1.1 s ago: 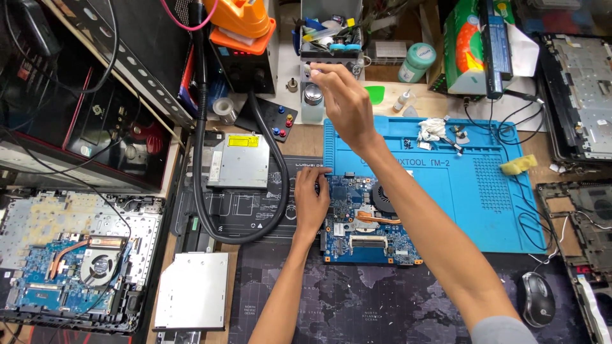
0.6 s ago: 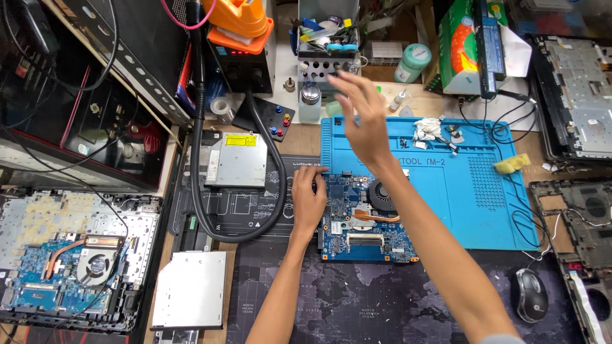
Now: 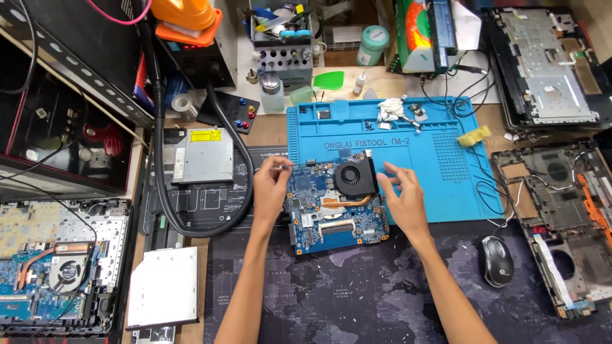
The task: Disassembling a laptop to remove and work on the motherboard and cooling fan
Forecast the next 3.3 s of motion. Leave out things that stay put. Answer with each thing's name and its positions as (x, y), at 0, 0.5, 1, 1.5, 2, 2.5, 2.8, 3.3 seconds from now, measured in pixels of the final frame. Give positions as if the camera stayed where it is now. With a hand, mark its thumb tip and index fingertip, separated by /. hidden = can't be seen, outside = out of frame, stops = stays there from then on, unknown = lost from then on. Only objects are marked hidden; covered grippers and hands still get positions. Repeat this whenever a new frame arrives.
blue laptop motherboard with black cooling fan: (336, 204) (334, 198) (344, 204) (350, 200) (352, 200) (352, 200) (352, 200) (346, 200)
left hand: (292, 171)/(295, 166) (288, 227)/(281, 212) (331, 276)/(327, 245) (362, 200)/(361, 168) (363, 201)/(362, 171) (361, 201)/(362, 171) (360, 201)/(362, 171) (352, 197)/(357, 171)
right hand: (379, 177)/(384, 166) (375, 164)/(374, 144) (364, 165)/(358, 149) (369, 170)/(372, 141) (372, 177)/(368, 172) (367, 177)/(367, 176) (366, 176)/(367, 178) (362, 175)/(360, 173)

